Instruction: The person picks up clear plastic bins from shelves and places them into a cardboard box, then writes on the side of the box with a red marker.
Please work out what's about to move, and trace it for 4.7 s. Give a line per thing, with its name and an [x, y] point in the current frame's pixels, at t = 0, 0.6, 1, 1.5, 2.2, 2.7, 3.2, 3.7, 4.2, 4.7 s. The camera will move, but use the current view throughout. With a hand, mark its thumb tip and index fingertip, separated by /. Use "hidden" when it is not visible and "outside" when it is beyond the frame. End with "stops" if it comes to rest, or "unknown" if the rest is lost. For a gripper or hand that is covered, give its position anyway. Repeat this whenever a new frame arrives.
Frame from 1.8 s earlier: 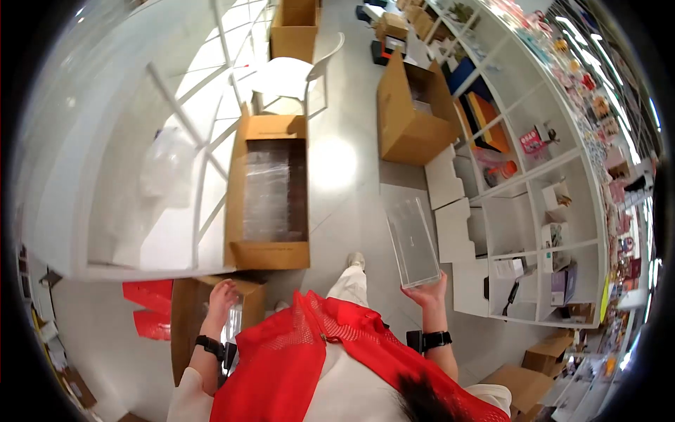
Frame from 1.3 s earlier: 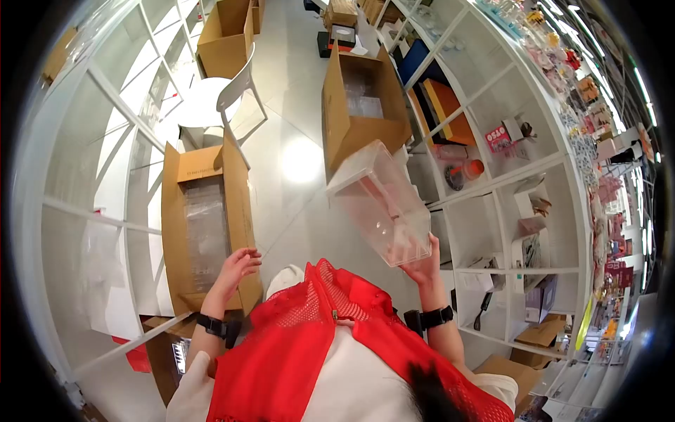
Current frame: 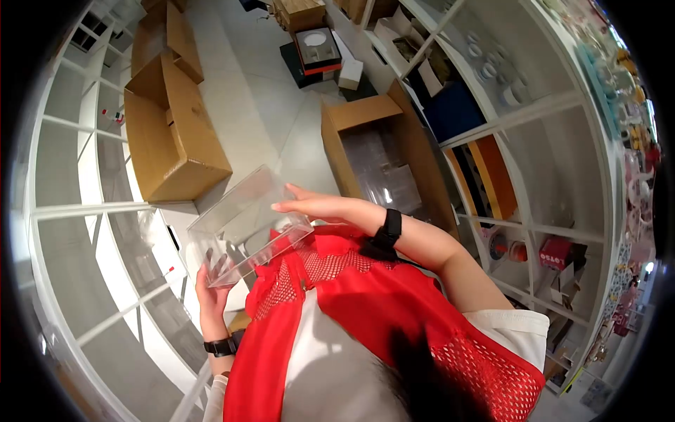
clear plastic bin: [249, 227] [203, 88] [219, 25] [235, 23] [277, 82] [318, 245] [291, 179] [304, 151] [325, 136] [369, 126]
long cardboard box with red writing: [385, 169] [385, 169] [385, 169] [385, 169] [385, 169] [385, 169] [372, 184] [364, 184] [356, 182] [359, 170]
left hand: [201, 267]/[211, 250] [160, 101]/[174, 107] [175, 33]/[185, 44] [210, 7]/[217, 20] [257, 34]/[272, 45] [345, 88]/[360, 98] [401, 108]/[413, 108] [379, 115]/[400, 117] [363, 116]/[369, 125] [349, 87]/[351, 93]
right hand: [277, 207]/[289, 189] [225, 63]/[237, 81] [242, 0]/[244, 21] [267, 10]/[269, 29] [272, 103]/[302, 118] [287, 269]/[301, 252] [256, 164]/[269, 155] [274, 139]/[286, 132] [300, 138]/[302, 136] [364, 123]/[362, 154]

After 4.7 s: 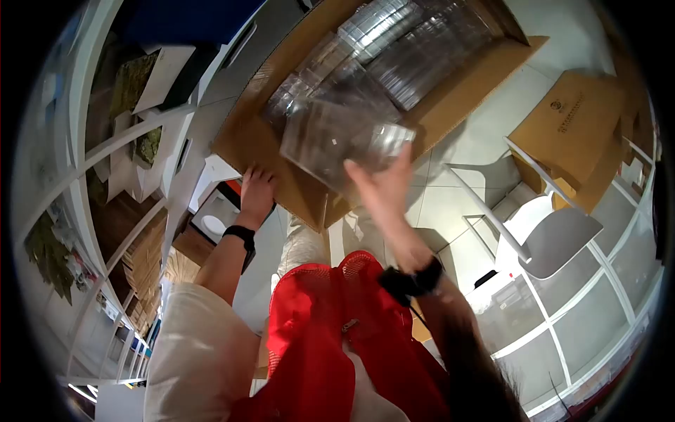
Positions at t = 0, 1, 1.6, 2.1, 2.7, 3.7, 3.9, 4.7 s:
clear plastic bin: [343, 146] [315, 140] [308, 147] stops
long cardboard box with red writing: [369, 90] [338, 121] [344, 111] [361, 98] [361, 94] [348, 97] [357, 98] [425, 152]
left hand: [269, 190]/[275, 181] [263, 195]/[271, 188] [277, 191]/[288, 176] [264, 151]/[254, 126] [272, 158]/[263, 125] [264, 159]/[259, 122] [264, 160]/[259, 124] [355, 210]/[344, 196]
right hand: [351, 165]/[412, 141] [330, 159]/[342, 151] [293, 199]/[303, 178] [308, 229]/[304, 200] [286, 97]/[278, 72] [334, 169]/[358, 140] [363, 196]/[384, 187] [443, 216]/[442, 216]

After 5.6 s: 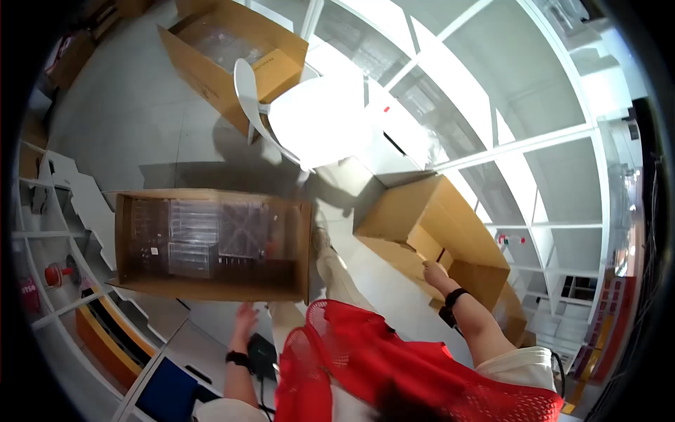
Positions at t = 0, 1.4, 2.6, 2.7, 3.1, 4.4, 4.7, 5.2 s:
long cardboard box with red writing: [211, 245] [225, 248] [187, 264] [193, 262] [194, 263] [227, 315] [227, 315] [225, 280]
red and white marker: [383, 112] [386, 112] [241, 308] [243, 299] [247, 281] [256, 353] [267, 345] [246, 304]
left hand: [252, 309]/[248, 300] [272, 299]/[250, 306] [199, 316]/[187, 300] [204, 308]/[191, 292] [203, 297]/[195, 282] [251, 345]/[251, 342] [238, 317]/[235, 312] [238, 272]/[232, 265]
right hand: [426, 270]/[422, 263] [388, 116]/[389, 117] [261, 299]/[258, 290] [261, 288]/[260, 280] [263, 266]/[262, 258] [254, 351]/[253, 348] [270, 332]/[271, 326] [247, 300]/[245, 298]

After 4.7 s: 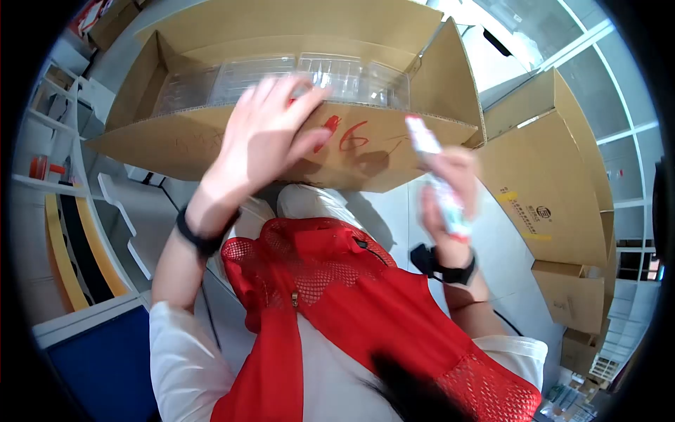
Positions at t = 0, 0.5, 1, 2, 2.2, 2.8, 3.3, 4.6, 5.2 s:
long cardboard box with red writing: [295, 105] [294, 105] [295, 105] [298, 104] [298, 101] [305, 101] stops
red and white marker: [438, 177] [337, 138] [359, 145] [330, 172] [380, 172] [364, 146] [356, 148] [368, 187] [349, 171]
left hand: [321, 130]/[325, 91] [330, 75]/[315, 77] [331, 73]/[315, 77] stops
right hand: [413, 182]/[421, 156] [335, 148]/[337, 128] [350, 154]/[357, 134] [339, 182]/[338, 161] [375, 180]/[381, 162] [359, 159]/[366, 137] [354, 160]/[361, 141] [366, 195]/[369, 178] [347, 180]/[347, 161]

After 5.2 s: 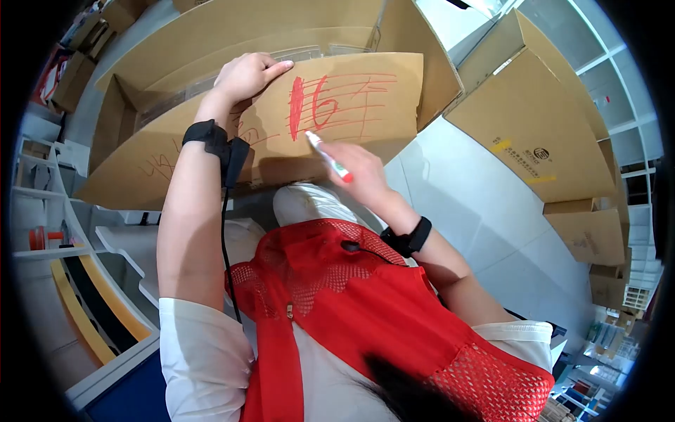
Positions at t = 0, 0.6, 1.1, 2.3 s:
long cardboard box with red writing: [269, 97] [264, 95] [239, 105] [188, 144]
red and white marker: [329, 156] [321, 131] [310, 142] [148, 210]
left hand: [290, 63]/[274, 74] [293, 65]/[282, 84] [292, 63]/[280, 84] [107, 184]/[95, 182]
right hand: [330, 166]/[324, 146] [323, 142]/[319, 118] [315, 151]/[308, 131] [150, 217]/[136, 210]

